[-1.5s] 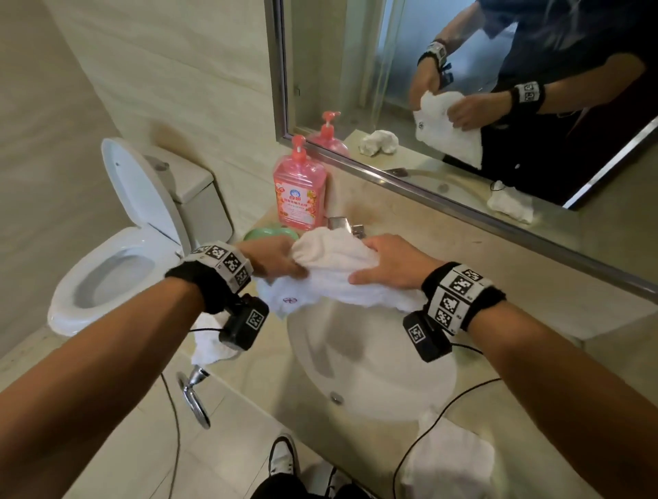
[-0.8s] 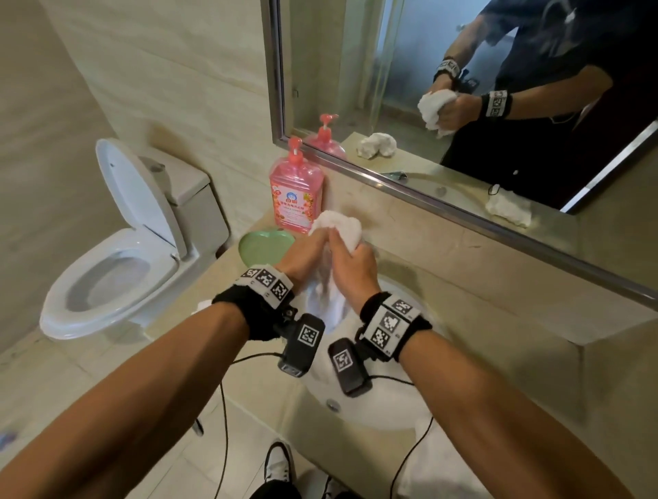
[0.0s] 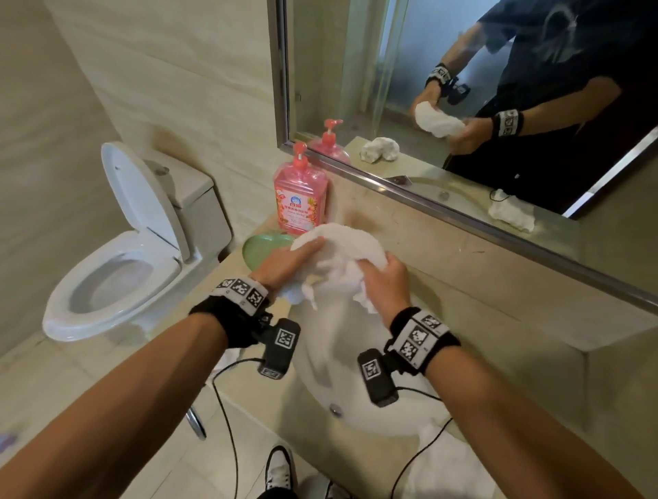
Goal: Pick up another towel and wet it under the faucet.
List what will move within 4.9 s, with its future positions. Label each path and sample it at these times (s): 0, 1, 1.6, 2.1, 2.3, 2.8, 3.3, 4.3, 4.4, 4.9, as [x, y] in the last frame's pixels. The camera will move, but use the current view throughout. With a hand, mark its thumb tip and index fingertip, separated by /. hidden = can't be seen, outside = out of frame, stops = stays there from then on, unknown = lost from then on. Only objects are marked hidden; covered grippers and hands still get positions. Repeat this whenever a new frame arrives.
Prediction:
white towel: [337, 259] [323, 287] [322, 291] [318, 292] [322, 294] [328, 289] [320, 293] [317, 274] [326, 279] [325, 300]
left hand: [323, 237]/[323, 248] [303, 276]/[296, 276] [328, 226]/[337, 239] [331, 230]/[337, 248] [329, 238]/[339, 241] [308, 263]/[304, 272] [332, 240]/[338, 257] [324, 234]/[335, 250] [335, 242]/[345, 262] [298, 286]/[294, 294]
right hand: [354, 258]/[358, 256] [350, 285]/[341, 261] [329, 230]/[324, 249] [328, 222]/[319, 247] [337, 221]/[332, 246] [351, 269]/[358, 277] [328, 241]/[320, 261] [324, 237]/[320, 252] [334, 239]/[326, 254] [349, 306]/[355, 305]

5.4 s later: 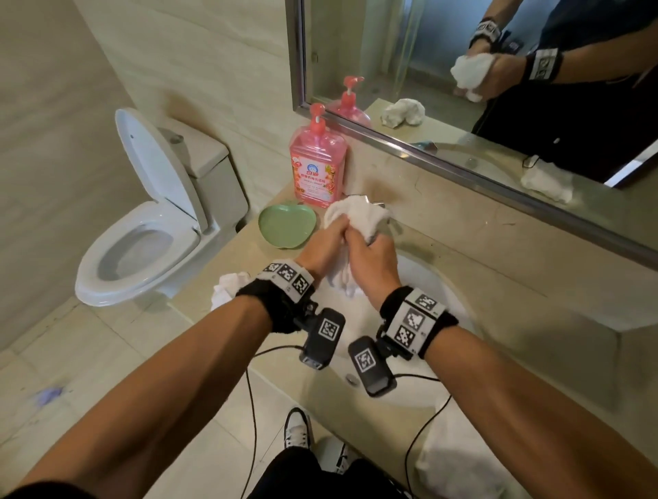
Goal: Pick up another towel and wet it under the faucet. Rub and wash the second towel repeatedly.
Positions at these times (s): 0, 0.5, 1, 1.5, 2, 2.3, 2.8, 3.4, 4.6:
white towel: [350, 231] [364, 279] [377, 273] [376, 260] [354, 264] [358, 265] [363, 268] [370, 264] [358, 270]
left hand: [351, 217]/[363, 229] [370, 286]/[358, 277] [360, 258]/[353, 271] [368, 250]/[368, 252] [347, 240]/[343, 248] [355, 244]/[350, 248] [364, 253]/[359, 249] [361, 249]/[363, 251] [344, 250]/[342, 259]
right hand: [353, 224]/[349, 236] [379, 283]/[382, 278] [390, 234]/[381, 227] [393, 228]/[384, 217] [365, 251]/[359, 247] [367, 246]/[365, 253] [363, 248]/[364, 248] [370, 244]/[374, 253] [355, 257]/[353, 254]

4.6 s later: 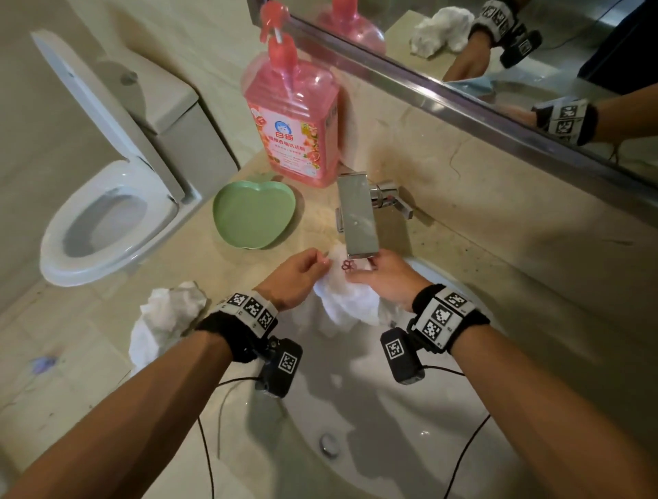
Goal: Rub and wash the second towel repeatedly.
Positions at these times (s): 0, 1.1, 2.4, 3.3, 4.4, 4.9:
white towel: [347, 291] [355, 285] [358, 285] [373, 291] [361, 284] [382, 276]
left hand: [329, 260]/[325, 274] [330, 253]/[330, 269] [341, 250]/[343, 248] [373, 257]/[375, 253] [336, 276]/[338, 261] [354, 258]/[357, 248]
right hand: [345, 271]/[343, 264] [367, 269]/[369, 260] [361, 278]/[359, 264] [366, 272]/[374, 281] [357, 264]/[355, 268] [389, 249]/[389, 262]

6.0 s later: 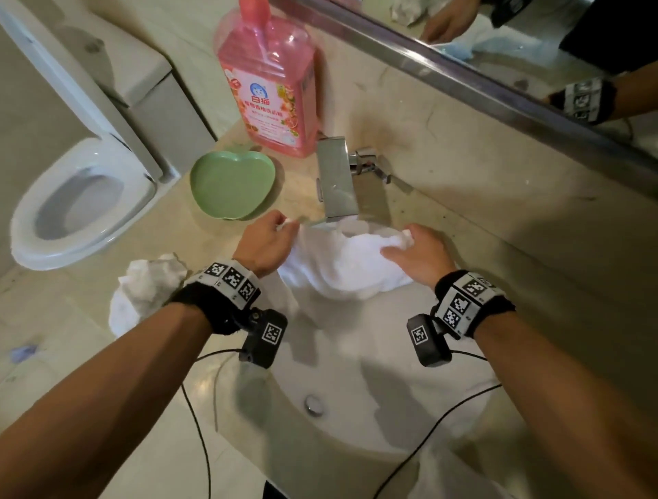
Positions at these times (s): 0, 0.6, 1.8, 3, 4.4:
white towel: [344, 259] [336, 254] [343, 263] [300, 248] [340, 262]
left hand: [299, 217]/[292, 235] [339, 246]/[341, 253] [316, 235]/[316, 247] [284, 213]/[275, 222] [315, 255]/[317, 240]
right hand: [382, 248]/[396, 239] [318, 267]/[343, 248] [381, 242]/[374, 246] [324, 223]/[327, 238] [363, 227]/[363, 217]

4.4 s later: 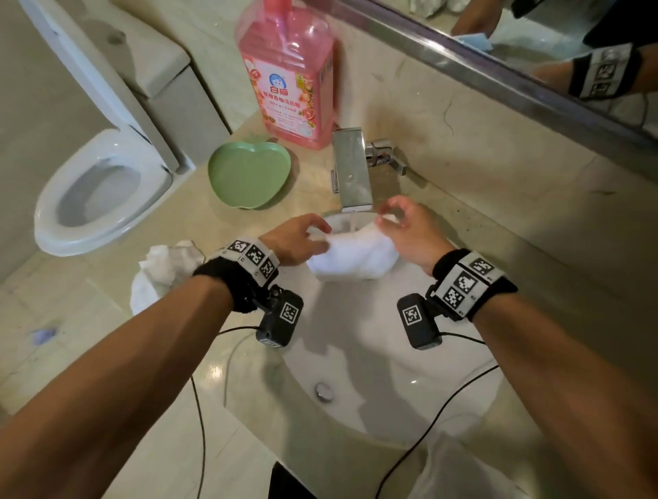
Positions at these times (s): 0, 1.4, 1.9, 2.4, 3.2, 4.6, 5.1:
white towel: [353, 252] [327, 237] [356, 241] [356, 241] [358, 241] [338, 232] [369, 232]
left hand: [328, 245]/[330, 230] [303, 223]/[291, 215] [339, 212]/[326, 220] [339, 253]/[344, 221] [349, 250]/[347, 212] [339, 250]/[319, 229] [353, 238]/[347, 221]
right hand: [377, 218]/[377, 208] [352, 225]/[361, 224] [379, 212]/[379, 220] [374, 236]/[361, 217] [349, 266]/[360, 253] [358, 232]/[348, 227] [377, 243]/[371, 212]

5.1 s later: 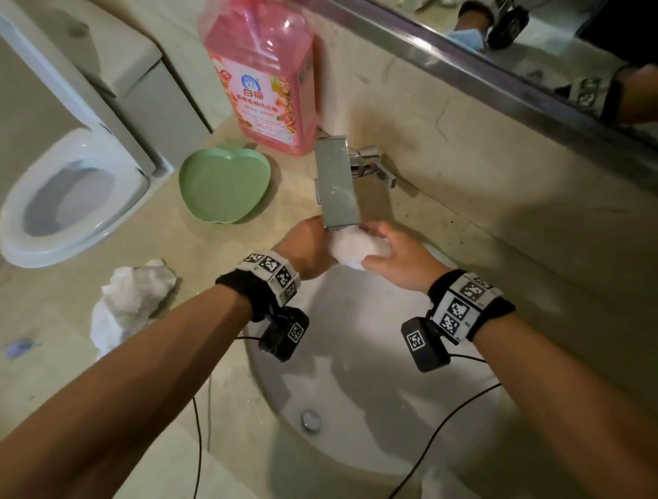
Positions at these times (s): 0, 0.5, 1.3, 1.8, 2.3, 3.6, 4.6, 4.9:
white towel: [357, 247] [308, 255] [354, 246] [344, 266] [347, 254] [319, 253] [337, 256] [312, 258]
left hand: [339, 254]/[333, 234] [315, 289]/[304, 242] [357, 268]/[350, 257] [326, 261]/[339, 237] [341, 250]/[339, 243] [330, 275]/[313, 235] [315, 226]/[301, 235] [299, 229]/[288, 240]
right hand: [365, 260]/[358, 226] [327, 258]/[334, 260] [375, 253]/[364, 226] [331, 282]/[336, 261] [345, 266]/[351, 262] [322, 262]/[318, 253] [362, 245]/[360, 233] [330, 250]/[329, 236]

